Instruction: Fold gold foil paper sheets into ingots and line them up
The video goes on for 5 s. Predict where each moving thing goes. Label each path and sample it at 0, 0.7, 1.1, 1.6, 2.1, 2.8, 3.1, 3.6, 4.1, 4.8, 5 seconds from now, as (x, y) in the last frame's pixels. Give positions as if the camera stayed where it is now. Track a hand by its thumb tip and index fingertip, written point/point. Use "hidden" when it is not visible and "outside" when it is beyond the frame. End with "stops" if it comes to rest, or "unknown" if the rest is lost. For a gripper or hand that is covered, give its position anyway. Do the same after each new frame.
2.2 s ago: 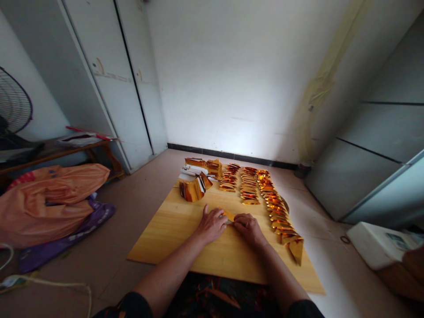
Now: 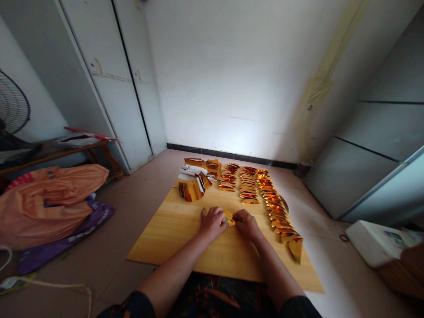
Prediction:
gold foil paper sheet: (230, 218) (222, 213) (224, 215) (223, 213) stops
left hand: (225, 223)/(223, 222) (220, 222)/(221, 227) (210, 226)/(221, 226) (211, 229)/(220, 227) (215, 227)/(219, 229) (212, 230)/(219, 228) stops
right hand: (240, 221)/(233, 220) (227, 227)/(223, 228) (224, 230)/(222, 228) (223, 221)/(223, 225) unknown

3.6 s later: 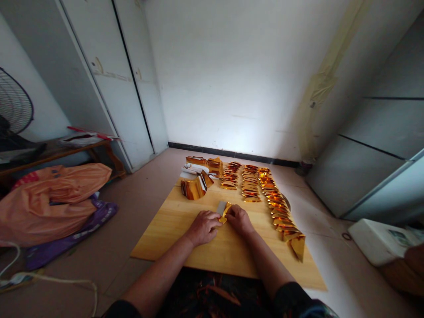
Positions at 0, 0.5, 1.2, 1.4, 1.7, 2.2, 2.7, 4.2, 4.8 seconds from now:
left hand: (215, 230)/(223, 227) (215, 230)/(223, 227) (215, 230)/(223, 227) (216, 230)/(223, 228) (219, 224)/(220, 227) (214, 213)/(214, 217) (216, 219)/(217, 224) (220, 216)/(220, 220) (219, 217)/(220, 221)
right hand: (228, 216)/(228, 217) (228, 219)/(228, 218) (231, 216)/(226, 215) (228, 214)/(225, 213) (228, 214)/(227, 213) (229, 221)/(228, 223) (228, 225)/(228, 227) (229, 220)/(229, 221) (231, 220)/(229, 217)

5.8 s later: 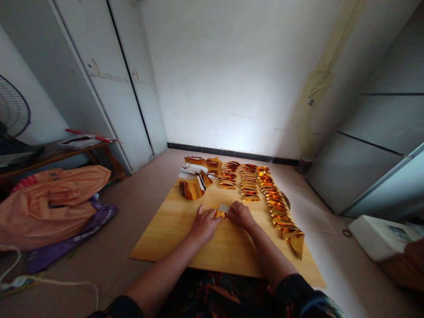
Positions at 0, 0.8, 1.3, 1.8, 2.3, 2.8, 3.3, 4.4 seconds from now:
left hand: (216, 222)/(223, 219) (218, 222)/(224, 219) (218, 222)/(224, 220) (217, 215)/(218, 215) (212, 216)/(216, 216) (213, 217)/(219, 210) (213, 219)/(219, 208) (213, 221)/(217, 216)
right hand: (229, 213)/(230, 214) (230, 213)/(230, 213) (229, 214)/(230, 213) (226, 219)/(224, 220) (222, 228)/(218, 223) (218, 222)/(215, 223) (220, 221)/(216, 222) (220, 215)/(219, 217)

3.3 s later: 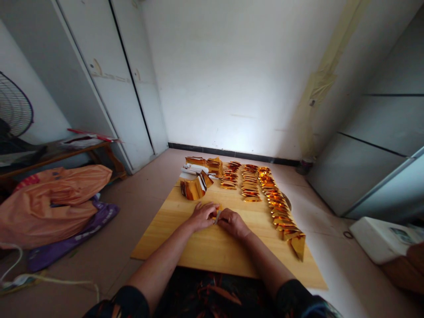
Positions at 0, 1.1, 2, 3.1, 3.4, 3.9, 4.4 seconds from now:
left hand: (214, 220)/(220, 208) (214, 222)/(218, 216) (214, 222)/(217, 221) (213, 224)/(216, 221) (213, 224)/(216, 221) (221, 221)/(224, 217) (217, 215)/(225, 207)
right hand: (220, 222)/(217, 223) (220, 215)/(220, 218) (220, 216)/(220, 217) (217, 219)/(221, 218) (224, 217)/(223, 216) (227, 221)/(222, 223) (226, 217)/(226, 220)

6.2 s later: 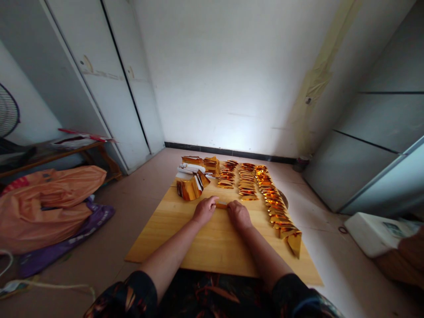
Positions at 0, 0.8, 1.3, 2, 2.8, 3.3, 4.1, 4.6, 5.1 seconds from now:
left hand: (213, 206)/(219, 199) (213, 203)/(218, 195) (213, 202)/(219, 196) (216, 203)/(219, 205) (217, 204)/(219, 202) (215, 203)/(219, 202) (216, 207)/(219, 202) (216, 204)/(219, 204) (216, 202)/(213, 191)

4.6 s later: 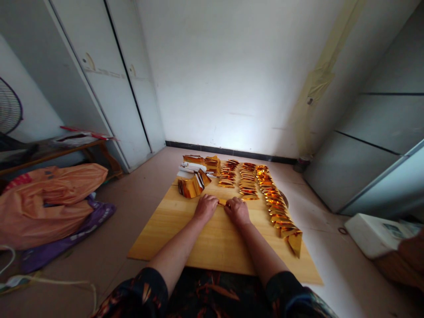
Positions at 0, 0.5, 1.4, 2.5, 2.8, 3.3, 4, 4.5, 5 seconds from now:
left hand: (217, 202)/(220, 203) (217, 201)/(214, 190) unknown
right hand: (226, 206)/(227, 206) (225, 203)/(225, 207) (226, 203)/(226, 208) (228, 202)/(227, 207) (228, 201)/(226, 207) (227, 203)/(224, 205) (226, 202)/(226, 208) (227, 204)/(226, 204) (228, 205)/(231, 191)

